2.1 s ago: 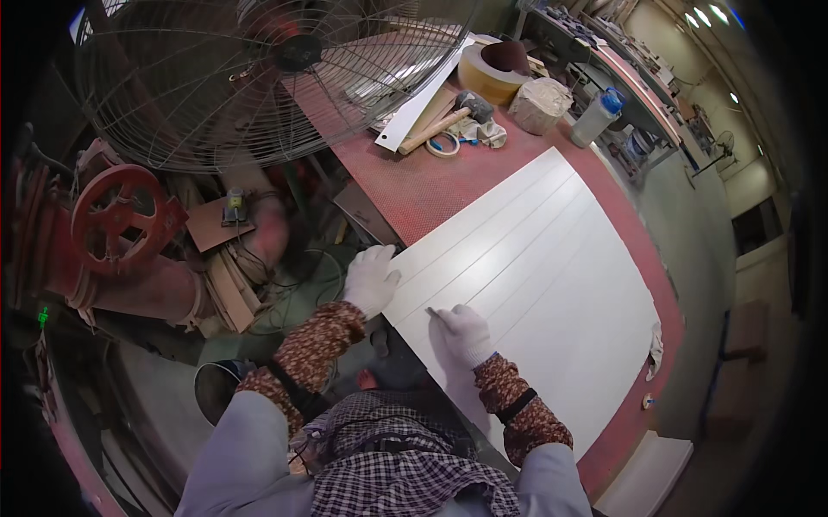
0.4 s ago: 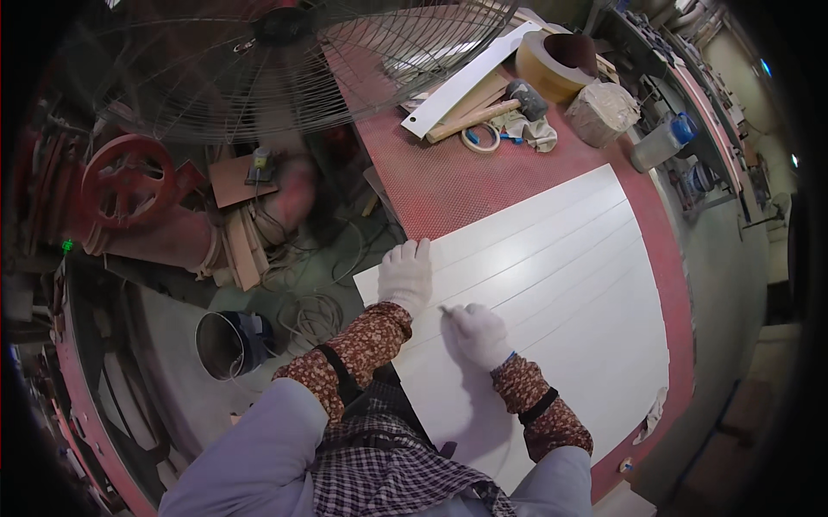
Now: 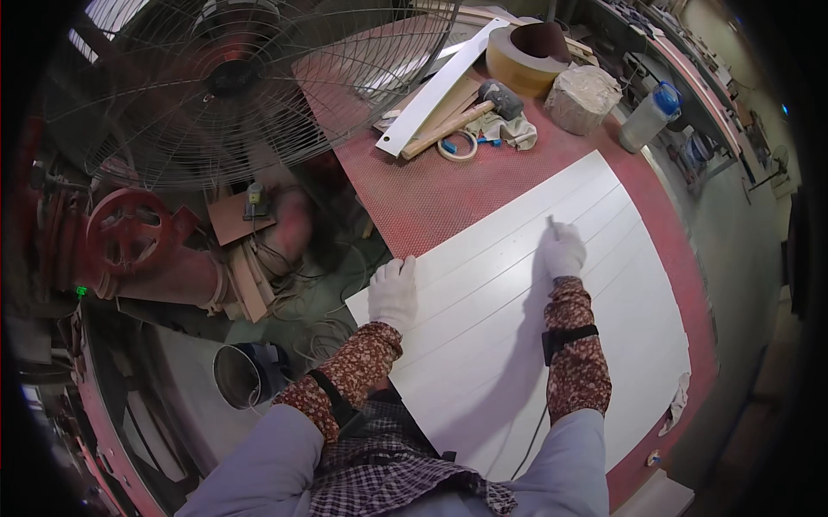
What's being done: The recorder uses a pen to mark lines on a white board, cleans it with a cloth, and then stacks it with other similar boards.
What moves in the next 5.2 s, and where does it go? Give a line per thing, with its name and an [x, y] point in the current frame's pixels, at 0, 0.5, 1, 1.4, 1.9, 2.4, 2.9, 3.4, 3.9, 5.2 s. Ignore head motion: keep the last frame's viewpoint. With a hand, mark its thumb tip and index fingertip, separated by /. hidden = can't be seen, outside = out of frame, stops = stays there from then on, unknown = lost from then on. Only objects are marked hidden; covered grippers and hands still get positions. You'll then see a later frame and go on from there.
thin metal blade tool: [551, 222] [546, 210] [553, 200] [498, 203] [532, 171] [558, 188] [587, 180] [598, 181] [614, 183] [507, 219]
left hand: [409, 279]/[410, 258] [405, 271]/[406, 262] [477, 262]/[457, 229] [468, 267]/[450, 231] [466, 271]/[450, 234] [462, 271]/[447, 234] [464, 270]/[449, 232] [466, 274]/[449, 236] [467, 271]/[451, 233] [460, 271]/[442, 233]
right hand: [544, 235]/[545, 237] [536, 219]/[537, 226] [548, 207]/[548, 213] [509, 208]/[509, 209] [543, 178]/[539, 177] [568, 189]/[569, 195] [594, 188]/[594, 192] [603, 188]/[602, 192] [609, 188]/[609, 194] [520, 218]/[525, 225]

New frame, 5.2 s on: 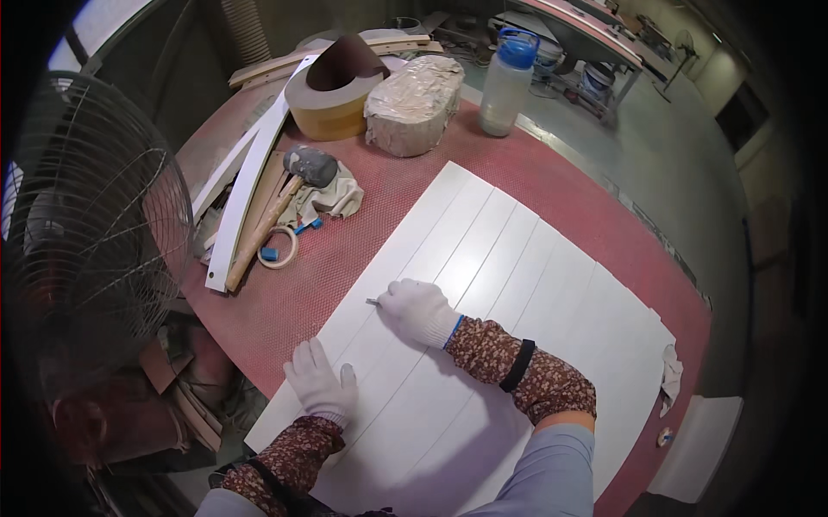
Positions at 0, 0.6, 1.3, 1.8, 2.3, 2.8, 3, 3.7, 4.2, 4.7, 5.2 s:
thin metal blade tool: [374, 301] [389, 280] [562, 228] [571, 254] [560, 275] [532, 274] [506, 295] [510, 343] [509, 340] [523, 269] [507, 276]
right hand: [389, 294]/[400, 297] [407, 288]/[415, 288] [561, 240]/[561, 241] [569, 267]/[570, 272] [565, 289]/[566, 292] [532, 290]/[534, 295] [518, 306]/[522, 309] [526, 345]/[525, 343] [522, 341]/[522, 340] [535, 274]/[535, 273] [515, 287]/[518, 287]

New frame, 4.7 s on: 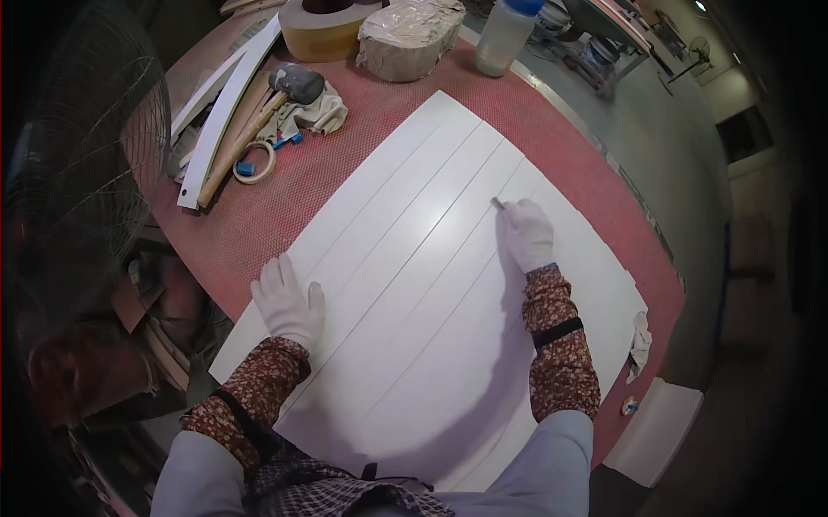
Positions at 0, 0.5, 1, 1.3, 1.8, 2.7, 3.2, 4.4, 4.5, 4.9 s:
thin metal blade tool: [498, 204] [481, 208] [416, 219] [504, 178] [439, 368] [460, 456] [532, 386] [558, 281] [573, 268] [524, 301]
left hand: [310, 290]/[280, 257] [313, 289]/[281, 257] [316, 288]/[282, 257] [318, 287]/[284, 255] [317, 271]/[285, 244] [416, 432]/[404, 400] [466, 405]/[436, 384] [462, 414]/[439, 396] stops
right hand: [510, 210]/[510, 210] [489, 220]/[492, 221] [433, 216]/[438, 219] [505, 191]/[505, 189] [452, 382]/[455, 383] [477, 466]/[473, 452] [553, 394]/[550, 385] [565, 285]/[561, 276] [578, 275]/[575, 266] [535, 301]/[528, 294]

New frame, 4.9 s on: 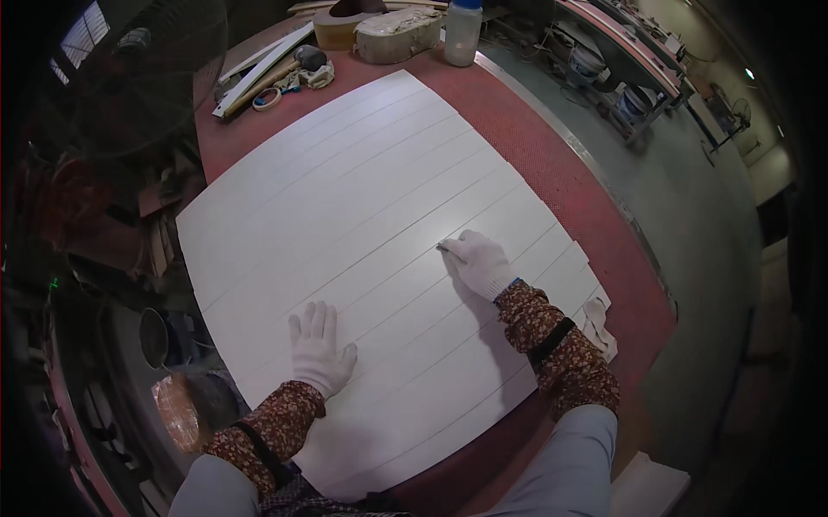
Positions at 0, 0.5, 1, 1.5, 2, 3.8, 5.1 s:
thin metal blade tool: [442, 247] [490, 182] [494, 186] [492, 189] [487, 191] [468, 167] [573, 271]
right hand: [454, 249]/[450, 244] [498, 191]/[499, 187] [512, 191]/[512, 188] [507, 190]/[508, 190] [503, 192]/[506, 193] [476, 177]/[477, 175] [556, 275]/[557, 271]

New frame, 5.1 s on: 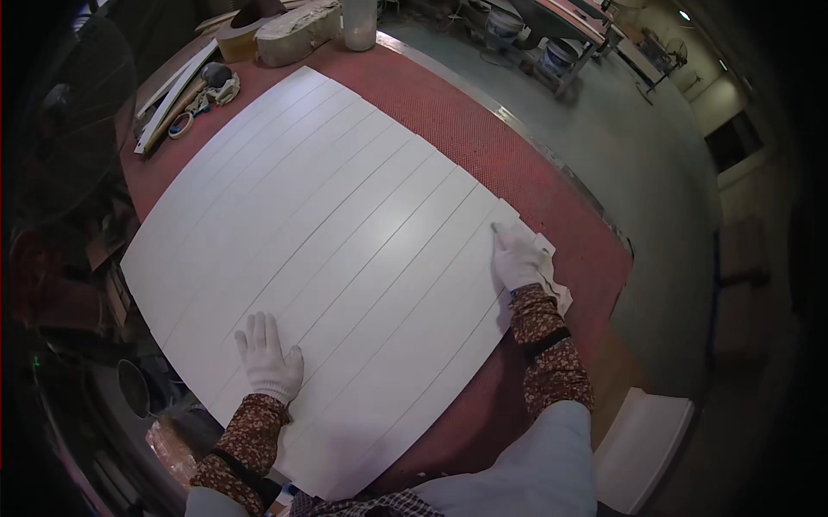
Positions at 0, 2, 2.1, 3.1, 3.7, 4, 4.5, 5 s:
thin metal blade tool: [494, 227] hidden hidden [554, 244] stops
beige wiping cloth: [554, 277] [542, 244] [540, 234] [381, 296] [373, 384] [450, 341] [411, 371] [421, 389]
left hand: [285, 354]/[257, 320] [286, 349]/[259, 316] [285, 348]/[258, 315] [285, 348]/[257, 315] [283, 345]/[256, 312] [286, 340]/[258, 309] [289, 430]/[268, 399] [282, 458]/[266, 432]
right hand: [483, 234]/[484, 229] [562, 222]/[561, 212] [554, 215]/[555, 207] [395, 294]/[404, 251] [373, 389]/[369, 360] [445, 337]/[454, 321] [408, 376]/[409, 353] [397, 387]/[407, 357]

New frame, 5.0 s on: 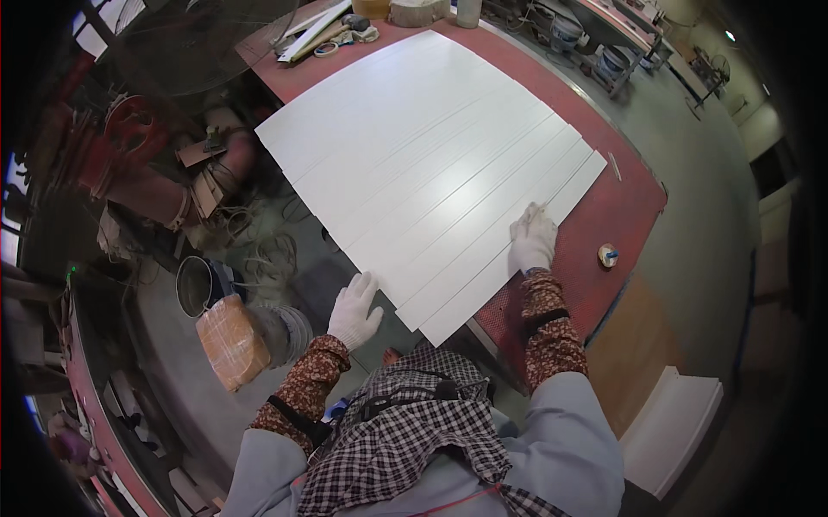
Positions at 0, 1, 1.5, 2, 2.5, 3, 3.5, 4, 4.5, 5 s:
thin metal blade tool: [615, 167] [615, 167] [615, 167] [608, 162] [601, 162] [602, 162] [548, 230] [579, 201] [575, 201] [531, 227]
beige wiping cloth: [525, 225] [498, 185] [424, 329] [535, 215] [535, 240] [455, 257] [461, 255] stops
left hand: [377, 310]/[372, 278] [377, 296]/[365, 277] [444, 276]/[435, 239] [491, 297]/[503, 262] [519, 253]/[526, 237] [440, 273]/[445, 256] [444, 272]/[449, 254] stops
right hand: [503, 234]/[512, 210] [497, 201]/[493, 188] [436, 312]/[426, 293] [607, 168]/[611, 172] [603, 170]/[606, 173] [604, 169]/[603, 178] [548, 240]/[550, 243] [579, 211]/[579, 206] [579, 208]/[578, 205] [537, 237]/[534, 232]

